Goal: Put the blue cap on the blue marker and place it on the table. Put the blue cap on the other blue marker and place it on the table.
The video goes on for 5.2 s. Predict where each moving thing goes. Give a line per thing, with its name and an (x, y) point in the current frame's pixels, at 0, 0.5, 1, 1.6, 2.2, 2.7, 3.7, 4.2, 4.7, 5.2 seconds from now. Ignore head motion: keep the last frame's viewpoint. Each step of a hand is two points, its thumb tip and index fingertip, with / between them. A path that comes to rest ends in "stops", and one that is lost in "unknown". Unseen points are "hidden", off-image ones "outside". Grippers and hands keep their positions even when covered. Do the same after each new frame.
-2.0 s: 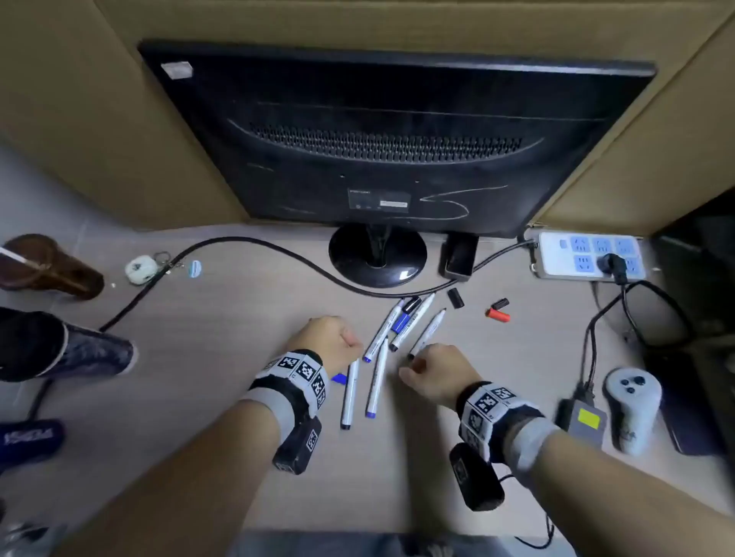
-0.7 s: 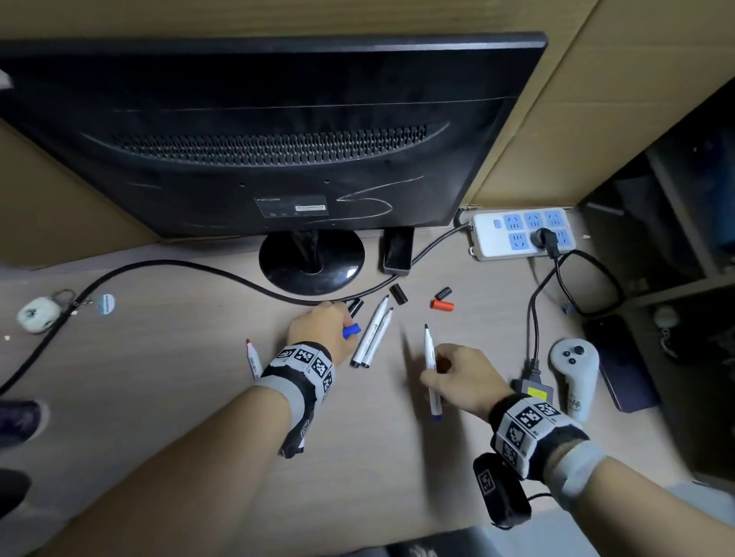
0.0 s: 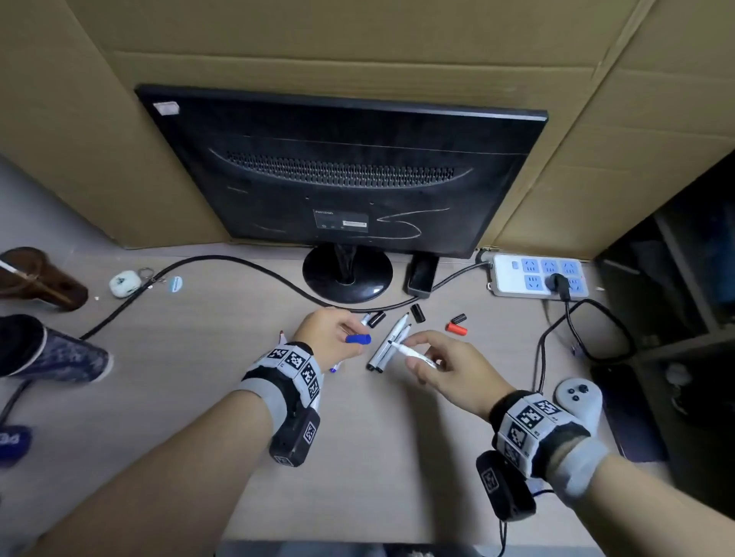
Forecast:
blue marker with white barrel: (415, 354) (413, 363) (418, 373) (436, 378) (449, 382) (462, 386) stops
blue marker cap: (358, 339) (377, 352) (402, 367) (428, 358) (447, 351) (460, 351) stops
blue marker cap: (304, 385) (304, 385) (304, 385) (304, 385) (304, 385) (298, 385) (290, 354) (308, 342) (293, 341) (277, 332)
black marker with white barrel: (313, 396) (313, 396) (313, 396) (313, 396) (313, 396) (313, 396) (348, 383) (366, 386) (349, 389) (349, 389)
left hand: (361, 348)/(368, 338) (381, 368)/(388, 354) (399, 382)/(396, 342) (372, 358)/(384, 341) (288, 382)/(299, 372) (302, 386)/(302, 383) (294, 355)/(290, 355) (310, 343)/(309, 340) (295, 344)/(295, 340) (279, 339)/(285, 327)
right hand: (409, 360)/(406, 353) (409, 373)/(409, 363) (408, 354)/(424, 391) (429, 335)/(462, 373) (440, 383)/(458, 369) (339, 386)/(354, 398) (346, 383)/(346, 389) (361, 382)/(371, 394) (335, 338)/(353, 356) (323, 349)/(338, 355)

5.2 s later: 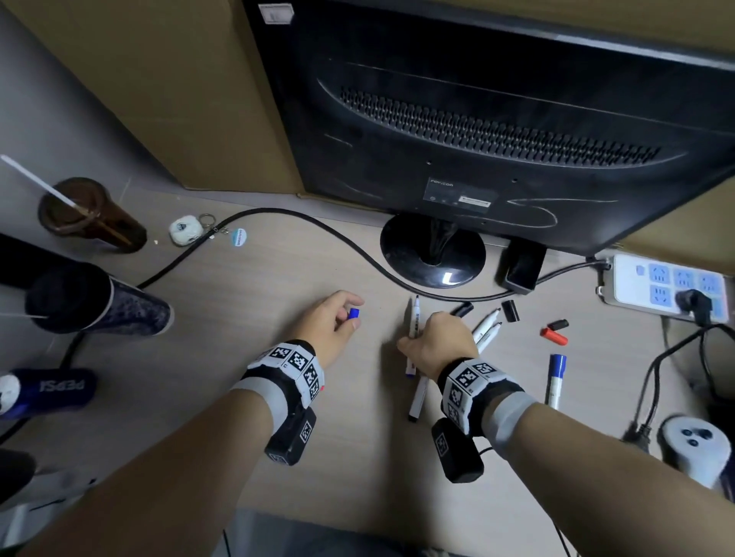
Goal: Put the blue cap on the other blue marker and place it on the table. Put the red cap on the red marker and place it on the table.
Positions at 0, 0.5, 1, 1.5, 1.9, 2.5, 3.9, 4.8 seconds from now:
blue marker with white barrel: (413, 333) (452, 342) (482, 373) (490, 378) (499, 377) (521, 392) (516, 417) (516, 417)
blue marker cap: (353, 312) (385, 328) (421, 349) (454, 367) (464, 366) (501, 370) (519, 371) hidden
red marker with white barrel: (319, 335) (319, 335) (319, 335) (319, 335) (319, 335) (319, 335) (319, 335) (359, 344)
red marker cap: (555, 336) (555, 336) (555, 336) (555, 336) (555, 336) (555, 336) (545, 338) (456, 333)
left hand: (354, 320)/(362, 307) (389, 340)/(394, 331) (425, 365)/(432, 353) (466, 388)/(471, 374) (474, 385)/(480, 373) (492, 371)/(501, 338) (426, 348)/(421, 353) (353, 355)/(341, 351)
right hand: (405, 340)/(423, 350) (456, 366)/(452, 360) (487, 383)/(473, 379) (502, 388)/(486, 389) (510, 382)/(499, 388) (527, 403)/(527, 407) (546, 341)/(554, 341) (456, 337)/(456, 336)

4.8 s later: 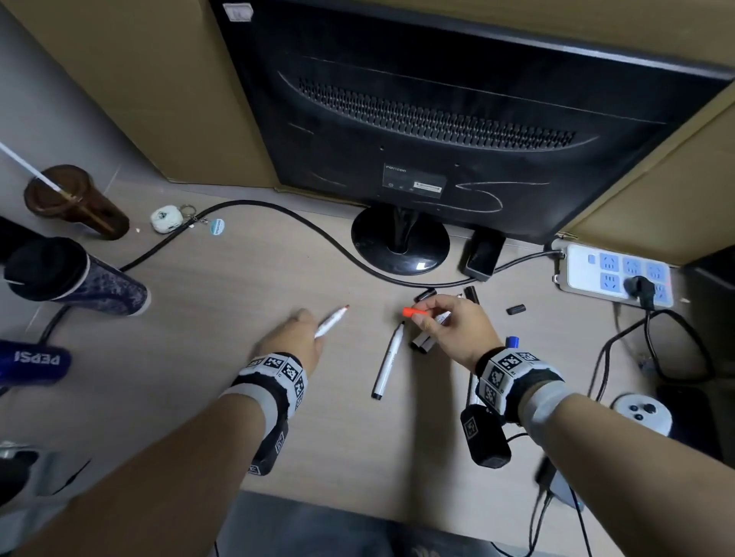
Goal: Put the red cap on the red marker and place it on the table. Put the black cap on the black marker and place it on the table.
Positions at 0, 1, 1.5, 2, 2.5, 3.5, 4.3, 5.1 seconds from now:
red marker with white barrel: (326, 325) (403, 356) (429, 355) (459, 397) (431, 389) stops
red marker cap: (415, 312) (441, 353) (464, 346) (469, 356) (442, 357) stops
black marker with white barrel: (388, 361) (388, 361) (388, 361) (387, 359) (384, 348) (353, 302) (392, 311) (409, 334)
black marker cap: (425, 295) (425, 295) (425, 295) (425, 295) (425, 295) (408, 304) (457, 312) (470, 339)
left hand: (320, 335)/(308, 331) (393, 356)/(397, 354) (416, 360)/(419, 356) (387, 356)/(386, 348) (379, 367)/(376, 356) (341, 311)/(355, 310) (388, 309)/(382, 322) (415, 337)/(409, 343)
right hand: (414, 315)/(414, 314) (436, 354)/(434, 354) (459, 349)/(456, 347) (461, 364)/(480, 354) (454, 368)/(460, 360) (402, 312)/(408, 304) (447, 316)/(445, 312) (471, 350)/(471, 333)

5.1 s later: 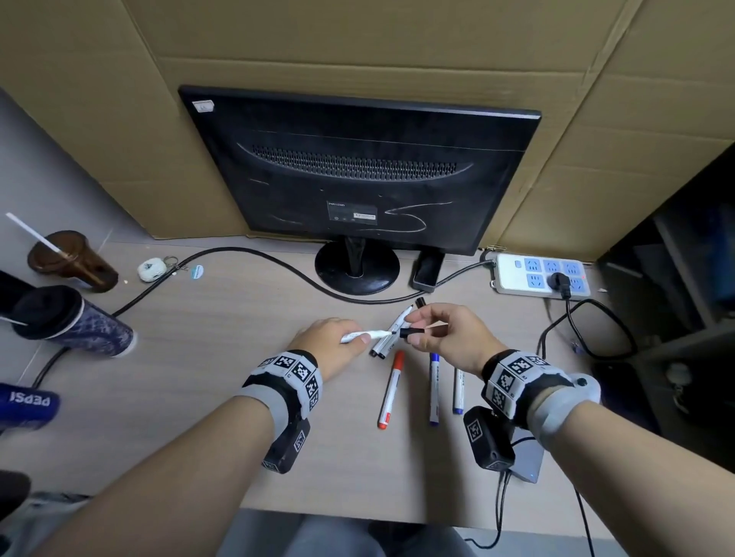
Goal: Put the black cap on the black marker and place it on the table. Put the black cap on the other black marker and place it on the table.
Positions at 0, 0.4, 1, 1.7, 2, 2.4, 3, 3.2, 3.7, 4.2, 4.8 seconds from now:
black marker with white barrel: (362, 336) (366, 337) (375, 326) (358, 342) (339, 362) (353, 355) stops
black marker cap: (410, 332) (403, 333) (403, 326) (379, 334) (349, 345) (367, 336) stops
black marker with white barrel: (392, 331) (392, 331) (392, 331) (392, 331) (392, 331) (392, 331) (398, 312) (390, 306) (383, 304) (385, 315) (402, 324)
black marker cap: (420, 302) (420, 302) (420, 302) (420, 302) (420, 302) (420, 302) (420, 302) (421, 303) (416, 309) (446, 322) (466, 333)
left hand: (365, 336)/(363, 345) (373, 336)/(366, 347) (372, 325)/(377, 335) (360, 351)/(356, 348) (343, 374)/(334, 376) (369, 333)/(364, 326) (392, 327)/(381, 332) (386, 321)/(376, 324) (379, 321)/(368, 321) (375, 329)/(370, 326) (381, 322)/(387, 324)
right hand: (412, 341)/(409, 326) (404, 340)/(401, 326) (405, 328)/(404, 327) (409, 330)/(401, 322) (439, 361)/(426, 360) (447, 357)/(436, 355) (442, 314)/(440, 312) (424, 308)/(428, 307) (417, 317)/(424, 307) (444, 327)/(433, 323) (456, 336)/(462, 333)

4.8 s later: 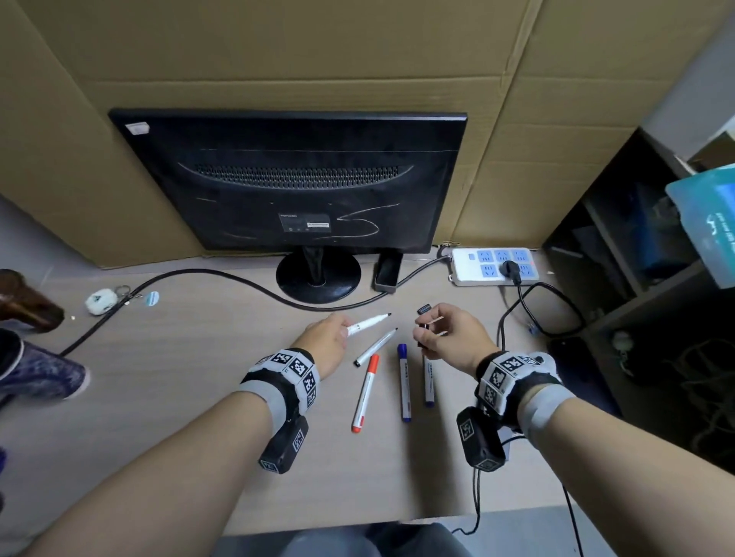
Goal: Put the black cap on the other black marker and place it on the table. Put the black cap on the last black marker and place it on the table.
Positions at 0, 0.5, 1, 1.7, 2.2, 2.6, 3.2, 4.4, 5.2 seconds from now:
black marker with white barrel: (363, 326) (374, 320) (375, 322) (376, 326) (376, 330) (376, 335) (341, 370) hidden (342, 376)
black marker cap: (426, 327) (438, 319) (429, 317) (412, 318) (403, 327) (400, 333) (346, 350) hidden (350, 348)
black marker with white barrel: (376, 347) (376, 347) (376, 347) (376, 347) (376, 347) (376, 347) (376, 347) (381, 315) (368, 306)
black marker cap: (424, 309) (424, 309) (424, 309) (424, 309) (424, 309) (424, 309) (424, 309) (424, 309) (414, 296)
left hand: (343, 327)/(350, 327) (358, 319)/(357, 327) (359, 319)/(359, 325) (361, 323)/(363, 329) (367, 329)/(374, 343) (367, 336)/(370, 343) (340, 383)/(331, 384) (381, 319)/(379, 313) (361, 303)/(366, 308)
right hand: (417, 332)/(422, 328) (425, 328)/(430, 315) (426, 318)/(421, 308) (420, 325)/(414, 314) (411, 331)/(407, 325) (410, 335)/(405, 330) (427, 361)/(415, 363) (441, 309)/(438, 306) (415, 300)/(415, 296)

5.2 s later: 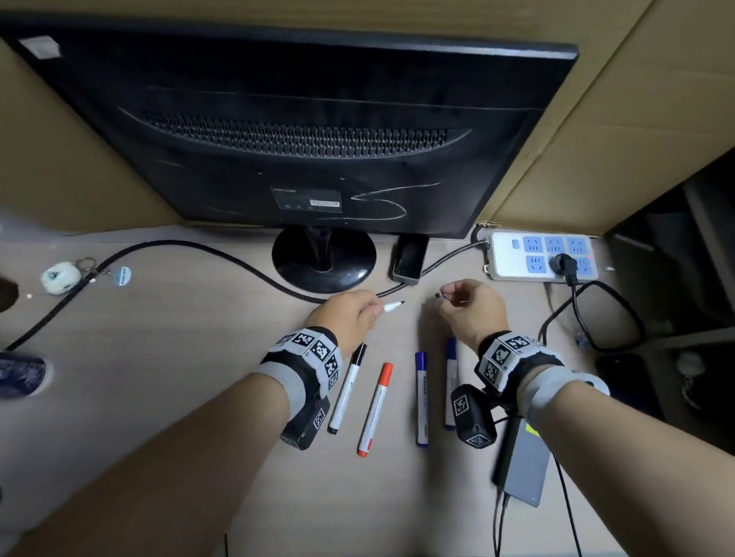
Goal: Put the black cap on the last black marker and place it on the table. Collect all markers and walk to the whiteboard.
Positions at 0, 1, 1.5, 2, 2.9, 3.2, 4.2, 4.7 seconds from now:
blue marker with white barrel: (451, 382) (451, 382) (451, 382) (451, 382) (451, 382) (451, 382) (395, 370) (294, 348)
blue marker cap: (451, 348) (451, 348) (451, 348) (451, 348) (451, 348) (451, 348) (388, 357) (290, 308)
blue marker with white barrel: (421, 399) (421, 399) (421, 399) (421, 399) (421, 399) (421, 399) (386, 371) (284, 359)
blue marker cap: (421, 361) (421, 361) (421, 361) (421, 361) (421, 361) (421, 361) (377, 355) (280, 315)
red marker with white barrel: (374, 410) (374, 410) (374, 410) (374, 410) (374, 410) (374, 410) (381, 387) (263, 389)
red marker cap: (386, 374) (386, 374) (386, 374) (386, 374) (386, 374) (386, 374) (375, 368) (266, 332)
black marker with white barrel: (329, 361) (329, 361) (329, 361) (329, 361) (329, 361) (334, 362) (257, 393) (175, 377)
black marker cap: (336, 349) (336, 349) (336, 349) (336, 349) (336, 349) (341, 347) (263, 371) (175, 343)
black marker with white barrel: (347, 388) (347, 388) (347, 388) (347, 388) (347, 388) (347, 388) (262, 410) (169, 390)
black marker cap: (359, 354) (359, 354) (359, 354) (359, 354) (359, 354) (359, 354) (283, 373) (192, 338)
black marker with white barrel: (385, 309) (423, 341) (429, 344) (413, 339) (346, 366) (329, 358) (257, 408) (156, 396)
black marker cap: (441, 295) (460, 326) (451, 321) (432, 319) (352, 345) (335, 336) (276, 373) (181, 343)
left hand: (377, 307)/(381, 312) (407, 330)/(413, 322) (408, 333)/(418, 346) (394, 329)/(405, 344) (383, 405)/(333, 364) (350, 396)/(318, 364) (276, 402)/(266, 394) (187, 386)/(201, 371)
right hand: (442, 300)/(443, 295) (468, 317)/(464, 319) (456, 312)/(450, 316) (435, 304)/(435, 315) (462, 381)/(469, 366) (453, 383)/(468, 363) (384, 398)/(402, 384) (254, 351)/(260, 361)

